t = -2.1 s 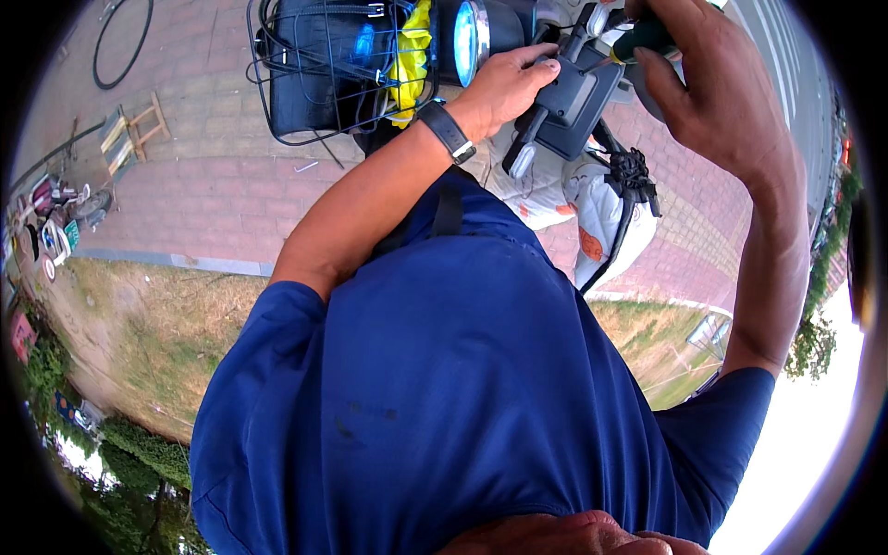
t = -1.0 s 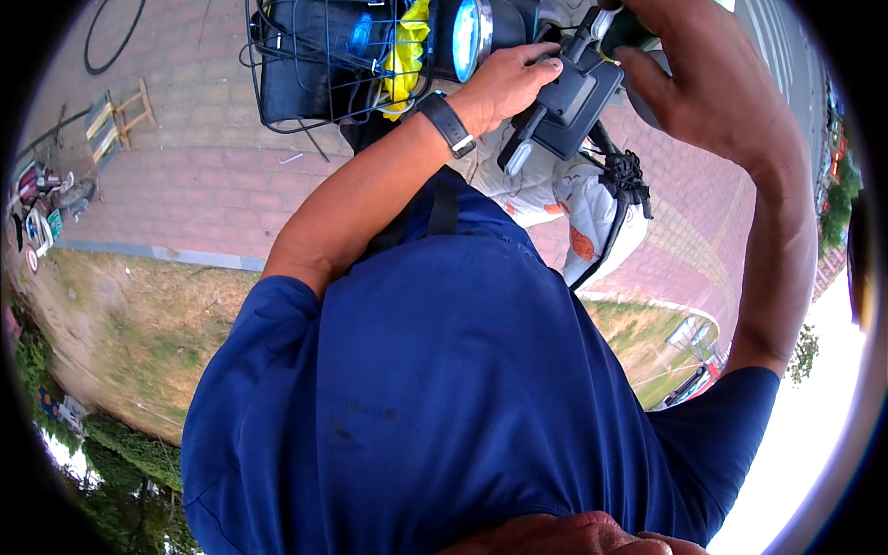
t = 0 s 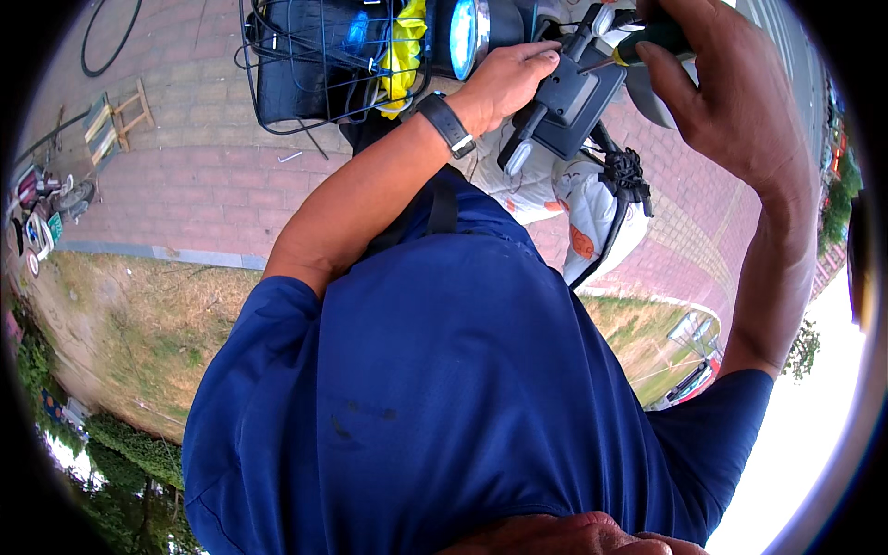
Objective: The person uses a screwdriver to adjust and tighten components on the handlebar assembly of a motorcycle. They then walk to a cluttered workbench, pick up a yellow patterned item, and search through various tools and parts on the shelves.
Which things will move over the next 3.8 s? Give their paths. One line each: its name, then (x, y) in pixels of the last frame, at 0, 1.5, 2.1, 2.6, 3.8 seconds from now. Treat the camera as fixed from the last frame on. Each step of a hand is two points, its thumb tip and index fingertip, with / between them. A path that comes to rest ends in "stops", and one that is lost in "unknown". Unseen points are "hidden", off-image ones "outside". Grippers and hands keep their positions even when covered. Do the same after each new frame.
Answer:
green and yellow screwdriver: (638, 46) (578, 38) (570, 44) hidden (563, 44)
left hand: (557, 58)/(560, 50) (561, 65)/(567, 68) (556, 58)/(565, 52) stops
right hand: (666, 65)/(679, 37) (565, 43)/(636, 64) (572, 58)/(628, 52) (598, 72)/(625, 60) (580, 62)/(601, 45)

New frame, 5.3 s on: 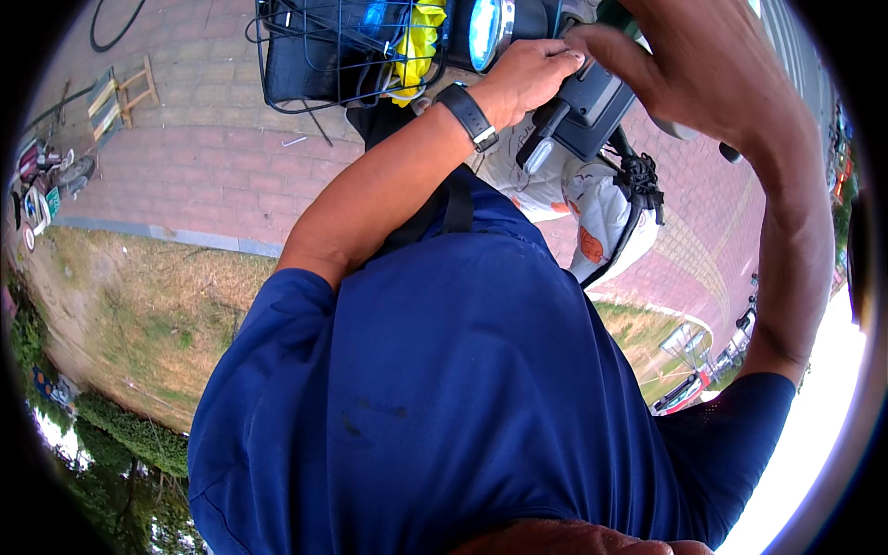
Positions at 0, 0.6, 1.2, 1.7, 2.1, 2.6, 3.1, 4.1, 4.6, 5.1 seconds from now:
green and yellow screwdriver: (613, 17) (602, 34) (607, 19) (619, 21) (639, 41) (654, 94) (616, 106) hidden hidden hidden
right hand: (624, 37)/(648, 25) (633, 36)/(652, 20) (633, 41)/(646, 22) (655, 51)/(658, 25) (691, 74)/(698, 42) (668, 106)/(692, 79) (609, 122)/(634, 91) (610, 111)/(624, 76) (625, 106)/(653, 78) (613, 90)/(647, 65)

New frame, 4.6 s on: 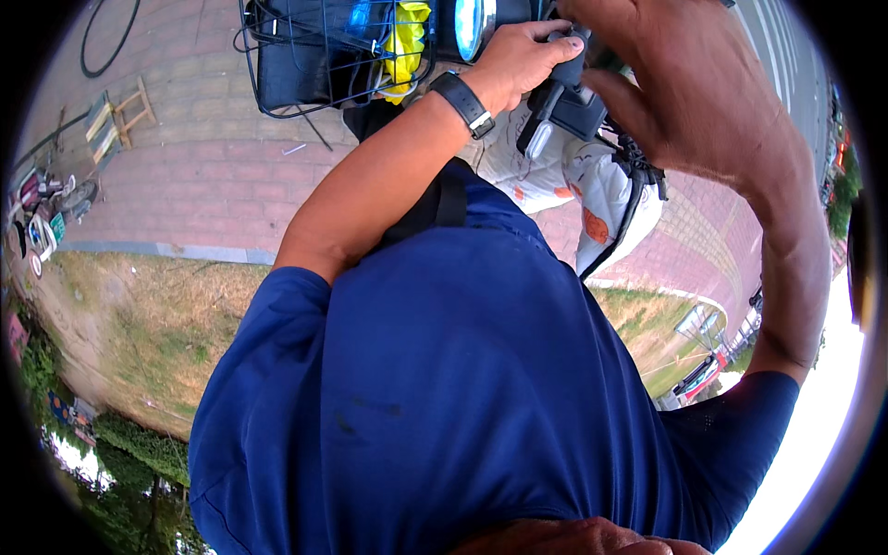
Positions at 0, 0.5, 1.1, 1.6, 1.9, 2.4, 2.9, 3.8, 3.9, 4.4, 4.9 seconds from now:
green and yellow screwdriver: hidden hidden (620, 50) (607, 63) (613, 56) (622, 40) (630, 29) hidden hidden hidden hidden
right hand: (615, 78)/(640, 47) (601, 63)/(632, 35) (624, 70)/(644, 44) (590, 72)/(612, 43) (594, 69)/(617, 40) (623, 76)/(652, 50) (646, 64)/(671, 41) unknown

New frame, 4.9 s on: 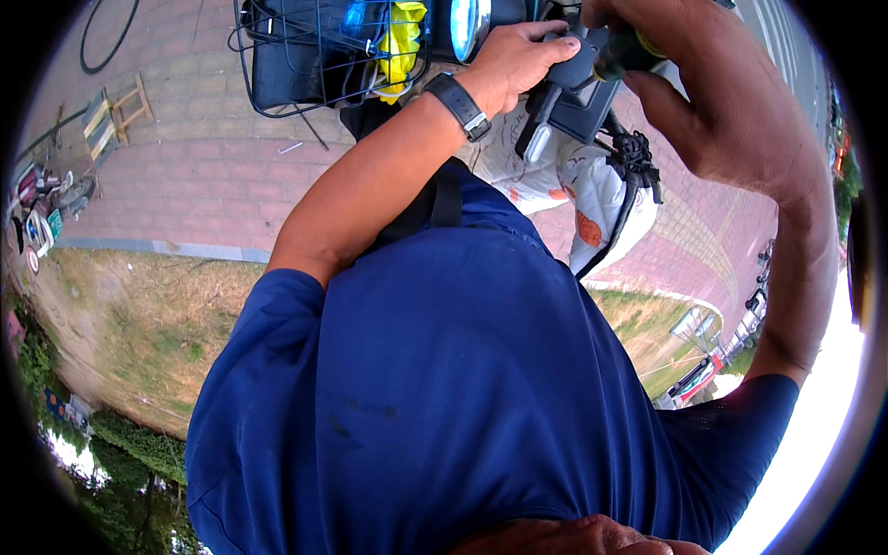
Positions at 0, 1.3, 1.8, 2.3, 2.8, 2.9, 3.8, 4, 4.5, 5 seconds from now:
left hand: (577, 47)/(568, 33) (575, 48)/(570, 30) (576, 48)/(569, 30) (572, 46)/(567, 29) (575, 48)/(568, 35) (574, 48)/(567, 35) (569, 49)/(564, 31) (572, 49)/(564, 32) (575, 47)/(565, 31) (559, 34)/(564, 31)

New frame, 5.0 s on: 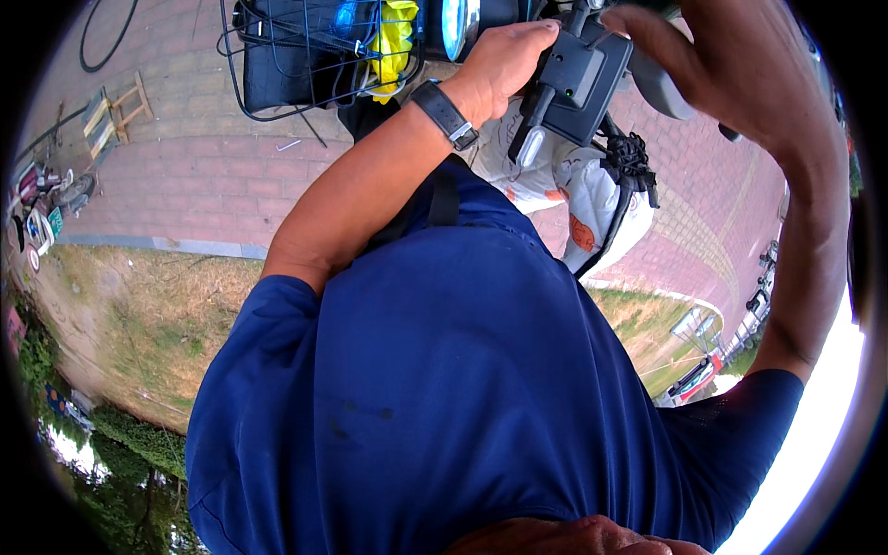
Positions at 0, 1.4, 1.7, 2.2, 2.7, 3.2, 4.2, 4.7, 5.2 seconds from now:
green and yellow screwdriver: hidden (629, 6) (616, 17) (588, 6) (594, 9) (557, 21) (586, 1) (569, 8) (582, 16)
right hand: (648, 34)/(674, 8) (654, 34)/(683, 12) (640, 40)/(669, 17) (612, 25)/outside (612, 27)/outside (552, 23)/(580, 8) (604, 44)/(641, 22) (596, 24)/(617, 6) (624, 23)/outside

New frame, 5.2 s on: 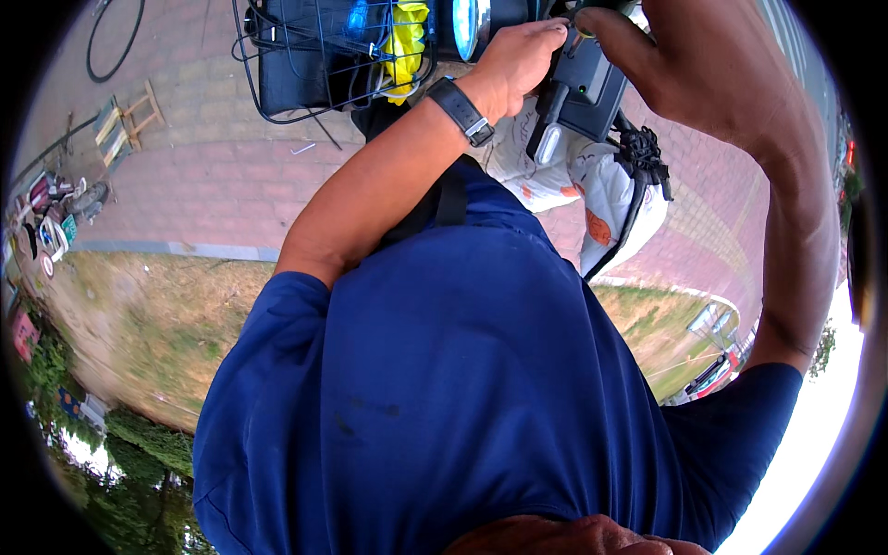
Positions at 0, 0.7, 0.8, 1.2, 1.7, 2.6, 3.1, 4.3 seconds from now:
green and yellow screwdriver: (591, 14) (674, 81) (664, 113) (638, 206) hidden hidden (545, 204) (554, 178)
black dashboard display unit: (595, 89) (595, 89) (595, 89) (595, 89) (576, 70) (574, 63) (599, 82) (602, 83)
black bracket with turn signals: (572, 67) (562, 62) (558, 57) (547, 54) (534, 52) (525, 51) (525, 48) (516, 44)
left hand: (564, 32)/(571, 30) (551, 30)/(559, 25) (544, 28)/(557, 23) (537, 24)/(561, 26) (542, 24)/(567, 36) (534, 13)/(566, 34) (526, 9)/(553, 28) (526, 10)/(547, 29)
right hand: (631, 19)/outside (729, 106)/(723, 73) (723, 135)/(719, 101) (694, 173)/(692, 160) (547, 110)/(555, 117) (554, 116)/(582, 101) (596, 117)/(606, 110) (614, 116)/(622, 120)

